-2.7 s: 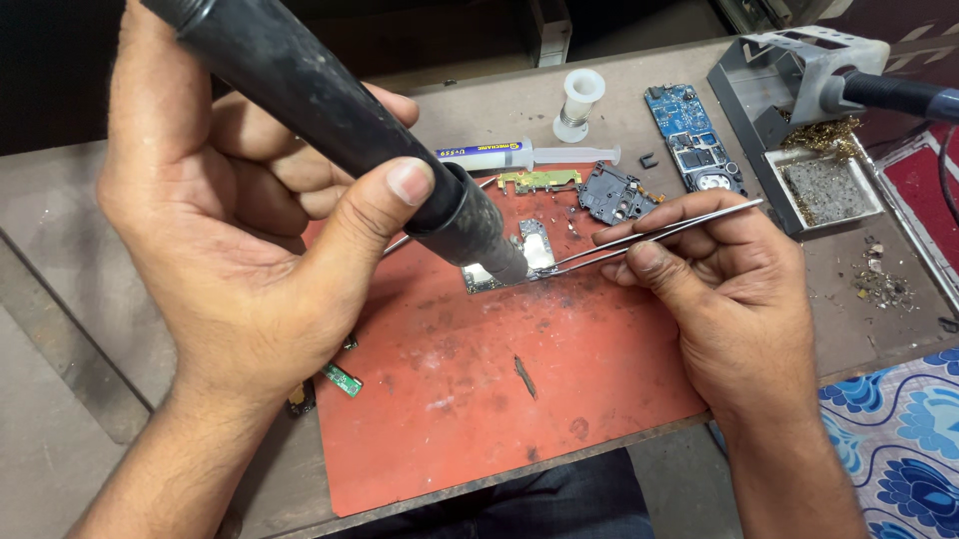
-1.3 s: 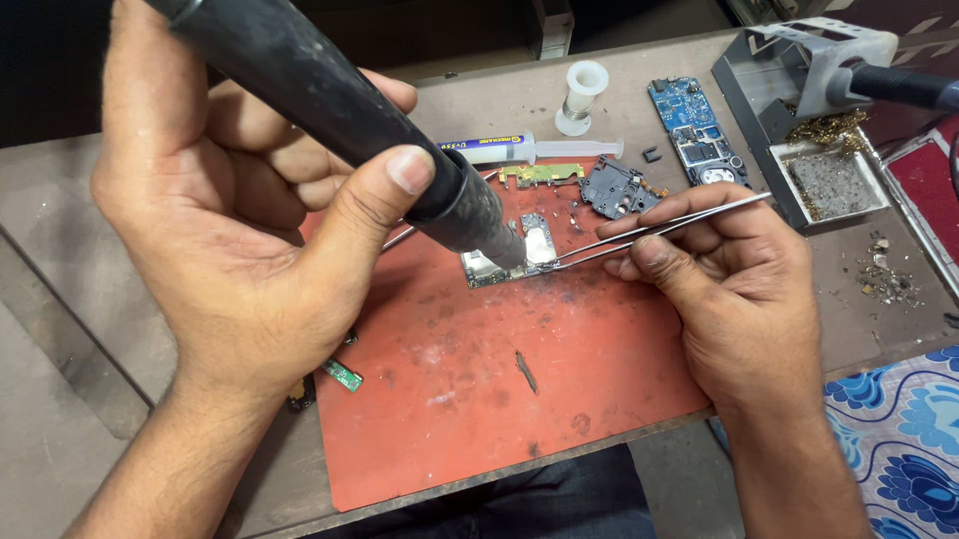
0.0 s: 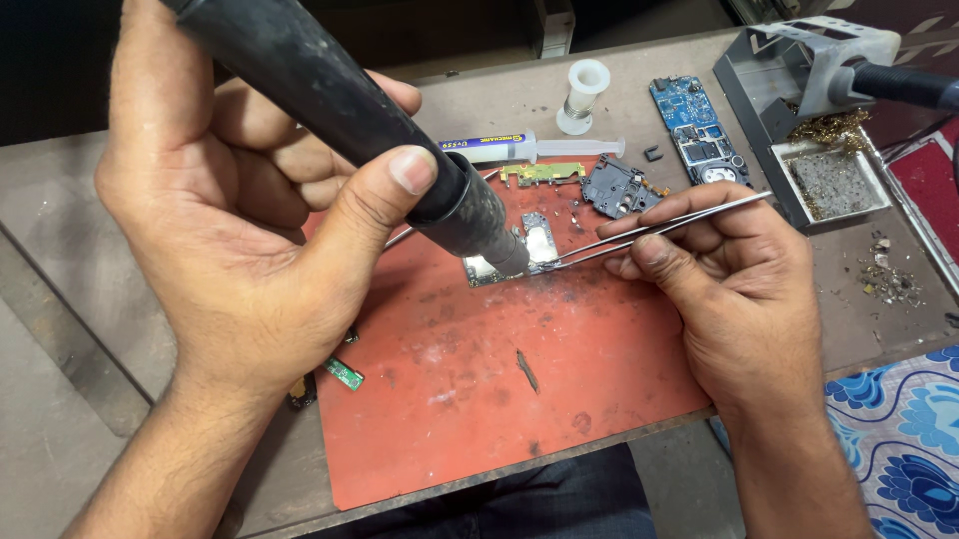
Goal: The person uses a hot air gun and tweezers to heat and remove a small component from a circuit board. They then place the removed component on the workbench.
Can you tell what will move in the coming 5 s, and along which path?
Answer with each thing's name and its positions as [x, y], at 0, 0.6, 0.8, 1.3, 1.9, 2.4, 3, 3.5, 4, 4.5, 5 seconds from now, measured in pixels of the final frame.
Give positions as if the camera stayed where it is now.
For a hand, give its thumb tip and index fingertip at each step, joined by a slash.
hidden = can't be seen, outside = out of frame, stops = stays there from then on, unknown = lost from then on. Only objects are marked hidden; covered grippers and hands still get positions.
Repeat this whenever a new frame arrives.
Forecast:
left hand: [410, 137]/outside [407, 137]/outside [407, 137]/outside [403, 140]/outside [401, 129]/outside [400, 134]/outside [396, 135]/outside [397, 133]/outside [394, 137]/[246, 18] [394, 140]/[246, 10] [396, 140]/[246, 8]

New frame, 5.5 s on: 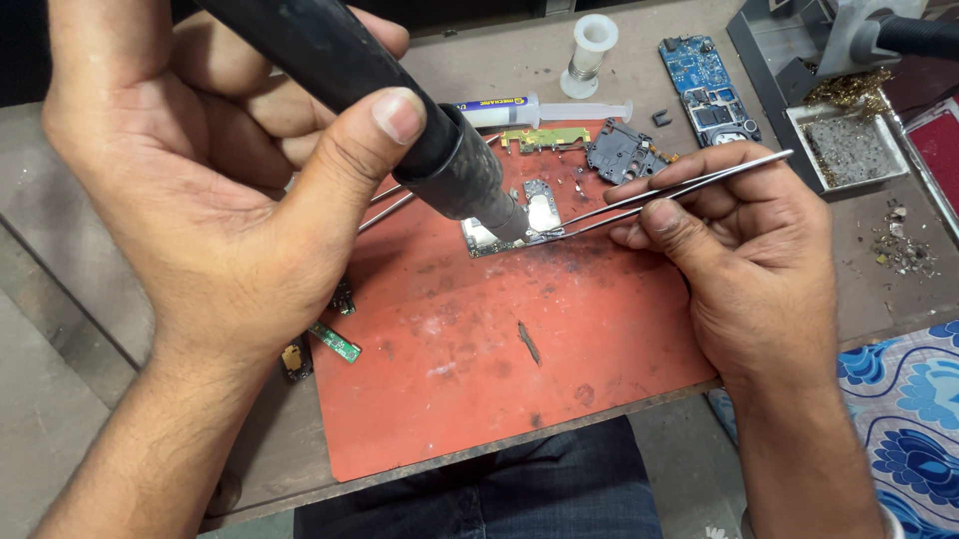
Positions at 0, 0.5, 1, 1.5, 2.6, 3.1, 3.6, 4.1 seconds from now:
left hand: [383, 98]/outside [393, 77]/outside [397, 85]/outside [396, 76]/outside [389, 81]/outside [395, 81]/outside stops

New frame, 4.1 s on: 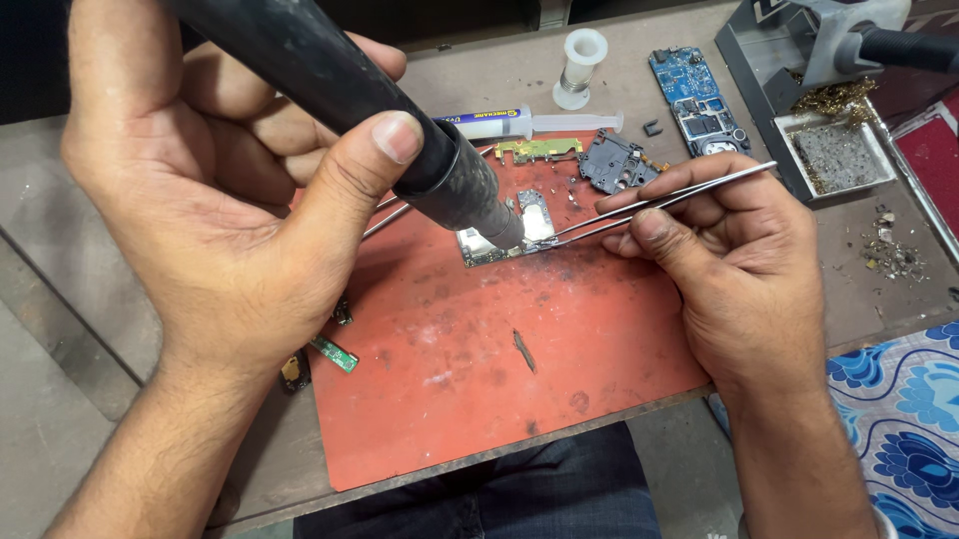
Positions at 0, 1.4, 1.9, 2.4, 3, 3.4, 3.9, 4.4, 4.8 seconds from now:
black hot air gun: [340, 87] [327, 84] [328, 86] [321, 87] [321, 74] [310, 71] [328, 84] [336, 88] [339, 91]
left hand: [390, 105]/outside [377, 109]/outside [379, 101]/outside [368, 111]/outside [378, 107]/outside [374, 99]/outside [380, 108]/outside [375, 107]/outside [390, 107]/outside

